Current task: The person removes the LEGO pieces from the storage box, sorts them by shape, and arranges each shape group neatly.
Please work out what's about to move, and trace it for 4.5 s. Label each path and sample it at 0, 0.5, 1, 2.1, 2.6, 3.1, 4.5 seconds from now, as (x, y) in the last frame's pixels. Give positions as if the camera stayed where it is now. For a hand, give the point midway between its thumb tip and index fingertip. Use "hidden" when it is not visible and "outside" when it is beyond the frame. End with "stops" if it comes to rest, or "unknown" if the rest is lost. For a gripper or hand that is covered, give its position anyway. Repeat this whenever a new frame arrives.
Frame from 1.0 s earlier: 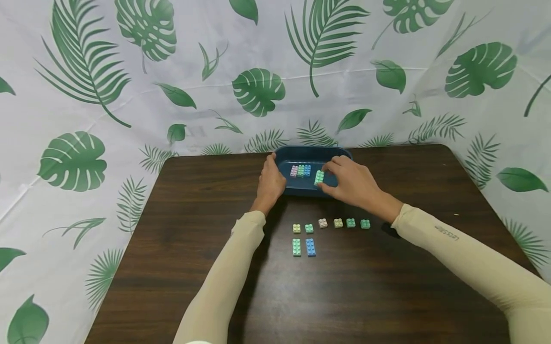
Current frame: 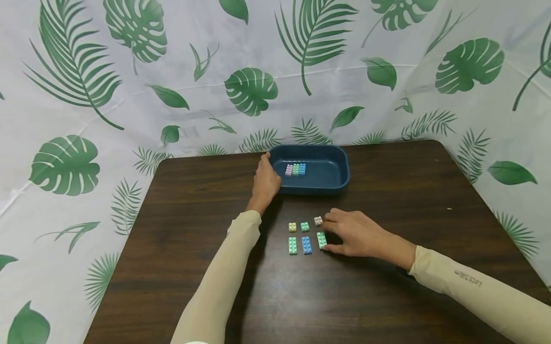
blue rectangular LEGO brick: (302, 168) (302, 168) (302, 168) (302, 168) (301, 169) (310, 176) (336, 238)
right hand: (325, 239) (327, 236) (317, 186) (304, 169) (305, 171) (314, 179) (338, 237)

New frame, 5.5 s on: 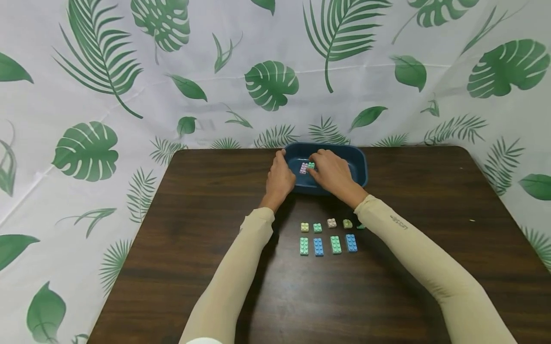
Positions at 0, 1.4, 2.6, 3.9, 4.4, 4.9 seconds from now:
green rectangular LEGO brick: (311, 166) (332, 186) (365, 242) stops
right hand: (312, 167) (334, 191) (366, 243) (313, 169) (308, 172) (308, 169)

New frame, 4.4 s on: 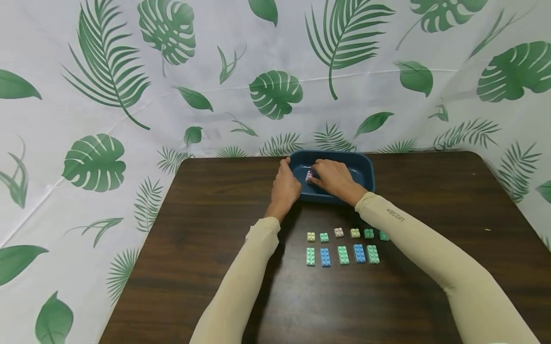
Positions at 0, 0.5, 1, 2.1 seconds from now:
pink rectangular LEGO brick: (309, 176) (309, 172) (333, 175) (391, 245)
right hand: (313, 178) (313, 176) (338, 180) (395, 247)

